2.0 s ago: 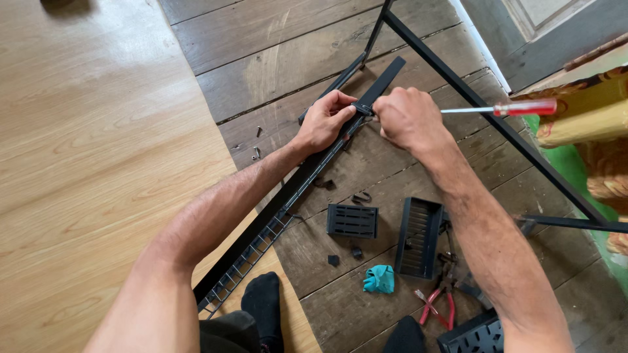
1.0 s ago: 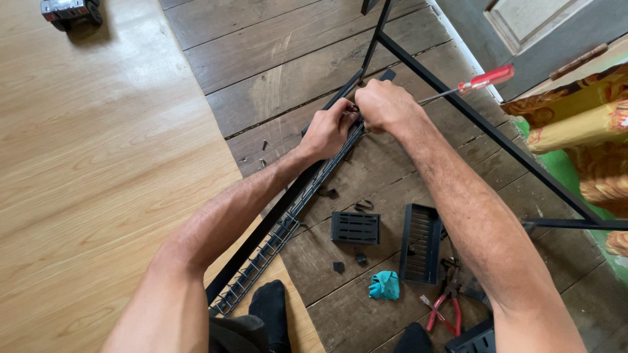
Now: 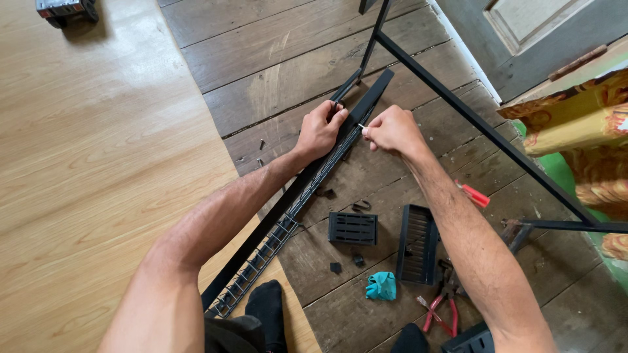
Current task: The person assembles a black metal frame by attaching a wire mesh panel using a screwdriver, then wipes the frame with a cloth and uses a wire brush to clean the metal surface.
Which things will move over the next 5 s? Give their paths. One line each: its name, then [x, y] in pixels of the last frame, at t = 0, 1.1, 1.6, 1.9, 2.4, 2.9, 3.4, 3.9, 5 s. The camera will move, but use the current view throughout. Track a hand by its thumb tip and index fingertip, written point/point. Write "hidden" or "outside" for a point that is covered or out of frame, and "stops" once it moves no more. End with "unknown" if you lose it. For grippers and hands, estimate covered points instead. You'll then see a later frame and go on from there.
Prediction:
long red-handled screwdriver: [437, 172] [367, 166] [367, 165] [384, 157] [388, 162] [373, 175] [355, 167] [346, 174] [376, 197]
small black hook clip: [337, 108] [336, 109] [337, 110] [340, 110] [337, 115] [326, 100] [326, 100] [332, 106] [340, 107]
left hand: [344, 111]/[340, 113] [345, 110]/[338, 113] [345, 114]/[337, 115] [349, 115]/[339, 116] [350, 119]/[338, 118] [339, 104]/[328, 105] [337, 102]/[326, 107] [351, 115]/[333, 114] [353, 111]/[339, 112]
right hand: [366, 132]/[368, 137] [356, 124]/[359, 127] [354, 127]/[357, 130] [402, 108]/[384, 121] [428, 144]/[395, 169] [382, 183]/[372, 189] [356, 170]/[352, 174] [350, 169]/[340, 161] [361, 141]/[358, 124]

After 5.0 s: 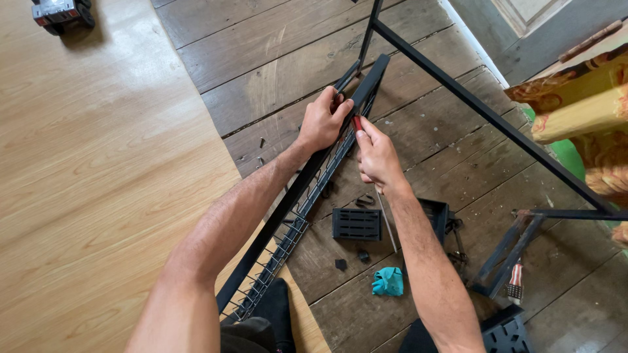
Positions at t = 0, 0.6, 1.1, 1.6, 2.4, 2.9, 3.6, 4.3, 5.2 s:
long red-handled screwdriver: [378, 189] [385, 204] [382, 201] [385, 197] [383, 179] [372, 156] [368, 154] stops
small black hook clip: [338, 99] [347, 111] [344, 111] [337, 113] [333, 111] [344, 113] [338, 112] [325, 119] [332, 115]
left hand: [350, 102]/[337, 104] [359, 115]/[346, 114] [357, 115]/[344, 114] [350, 112]/[337, 115] [344, 110]/[342, 119] [350, 114]/[354, 123] [348, 113]/[343, 122] [342, 115]/[326, 123] [347, 109]/[334, 116]
right hand: [359, 133]/[356, 115] [371, 146]/[362, 132] [366, 139]/[357, 127] [362, 135]/[352, 124] [378, 112]/[373, 126] [358, 106]/[367, 112] [359, 105]/[365, 110] [355, 101]/[362, 109] [362, 103]/[369, 110]

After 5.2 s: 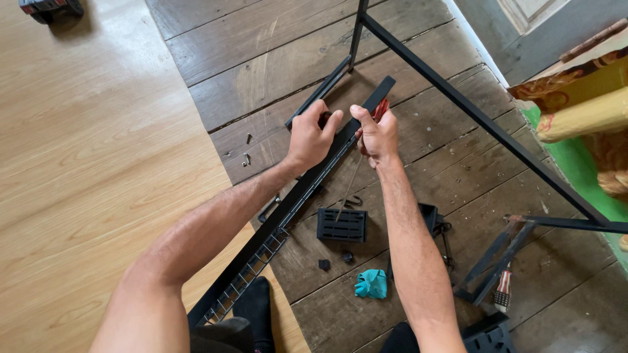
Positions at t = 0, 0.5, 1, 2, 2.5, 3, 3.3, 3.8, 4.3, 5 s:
black wire dish rack: [289, 207] [290, 206] [292, 207] [291, 206] [288, 209] [291, 207] [294, 208] [284, 198] [283, 198] [289, 194]
long red-handled screwdriver: [360, 160] [360, 160] [362, 160] [362, 161] [403, 156] [426, 151] [420, 151] [381, 156] [371, 170] [371, 157]
small black hook clip: [325, 119] hidden hidden hidden [322, 114] [327, 114] [332, 118] [309, 102] stops
left hand: [340, 112]/[326, 119] [333, 117]/[325, 129] [334, 113]/[325, 129] [338, 111]/[331, 125] [337, 113]/[333, 123] [342, 114]/[333, 125] [348, 118]/[341, 128] [322, 100]/[319, 108] [317, 96]/[315, 106] [319, 94]/[319, 105]
right hand: [356, 107]/[364, 113] [356, 107]/[364, 114] [357, 106]/[366, 116] [358, 106]/[366, 113] [452, 114]/[432, 143] [507, 147]/[473, 167] [494, 148]/[459, 169] [428, 163]/[401, 180] [383, 193]/[377, 184] [377, 165]/[374, 164]

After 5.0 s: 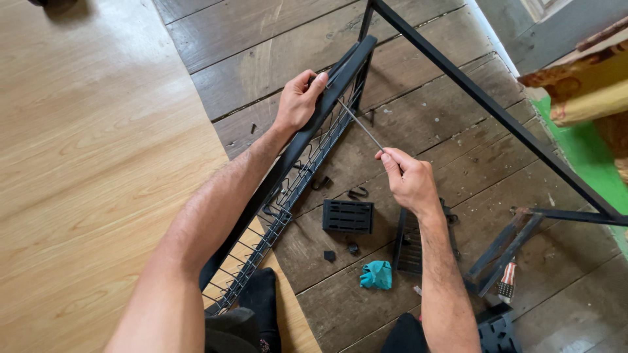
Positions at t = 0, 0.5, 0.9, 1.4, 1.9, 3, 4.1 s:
long red-handled screwdriver: [377, 144] [346, 112] [339, 103] [339, 103] [335, 99] [382, 113] [372, 83]
left hand: [324, 77]/[324, 88] [320, 76]/[320, 88] [311, 72]/[315, 87] [311, 68]/[314, 84] [308, 77]/[309, 91] [323, 71]/[322, 83] [336, 77]/[351, 83]
right hand: [382, 153]/[379, 152] [345, 113]/[347, 117] [341, 104]/[342, 98] [341, 106]/[342, 100] [338, 103]/[339, 98] [343, 90]/[344, 91] [342, 108]/[354, 59]

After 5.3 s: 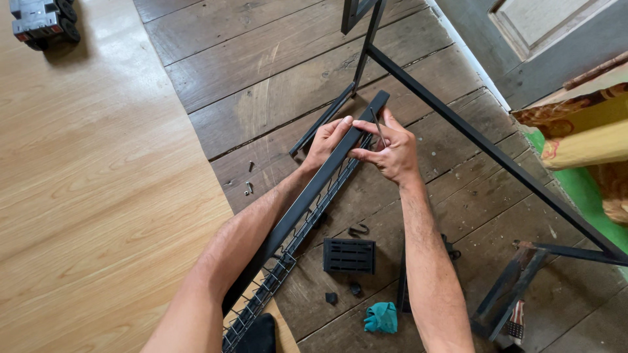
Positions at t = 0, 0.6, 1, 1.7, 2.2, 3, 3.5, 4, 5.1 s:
black wire dish rack: [297, 223] [296, 223] [296, 225] [293, 218] [297, 225] [287, 239] [282, 254] [280, 255] [263, 255]
long red-handled screwdriver: [384, 140] [384, 142] [385, 139] [385, 135] [387, 146] [395, 204] [404, 227] [394, 234] [374, 198]
small black hook clip: hidden hidden hidden [389, 110] [347, 102] [355, 164] [373, 214] [375, 213] [369, 210]
left hand: [347, 120]/[356, 133] [344, 117]/[355, 132] [347, 121]/[353, 142] [395, 114]/[373, 119] [358, 99]/[342, 110] [365, 147]/[353, 139] [372, 184]/[342, 170] [354, 194]/[346, 168] [284, 218]/[276, 193]
right hand: [349, 154]/[358, 119] [356, 145]/[359, 122] [354, 145]/[357, 122] [352, 139]/[361, 126] [355, 150]/[361, 124] [365, 164]/[358, 154] [370, 181]/[365, 180] [372, 205]/[375, 209] [370, 200]/[370, 196]

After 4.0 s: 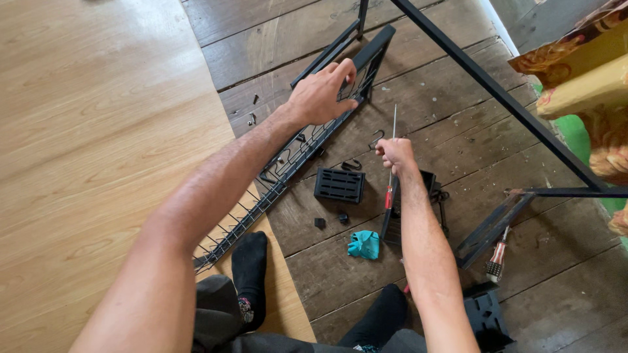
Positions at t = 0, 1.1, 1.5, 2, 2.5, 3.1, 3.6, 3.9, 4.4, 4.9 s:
black wire dish rack: [285, 157] [274, 152] [266, 145] [208, 122] [168, 111] [170, 102] [173, 101] [174, 102] [180, 103] [180, 108]
long red-handled screwdriver: [392, 160] [378, 133] [369, 131] [376, 157] stops
small black hook clip: [377, 140] [373, 145] [375, 149] [379, 154] stops
left hand: [355, 107]/[349, 78] [290, 123]/[285, 99] [285, 114]/[281, 92] [209, 73]/[197, 40] [126, 61]/[115, 44] [158, 119]/[125, 108] [157, 121]/[127, 109] [158, 124]/[128, 112] [152, 132]/[137, 118] [151, 136]/[140, 126]
right hand: [378, 144]/[380, 148] [377, 144]/[377, 141] [371, 139]/[373, 137] [302, 119]/[302, 125] [256, 124]/[247, 126] [242, 99]/[239, 104] [239, 103]/[241, 113] [235, 112]/[237, 110] [239, 112]/[243, 119] [238, 119]/[249, 118]

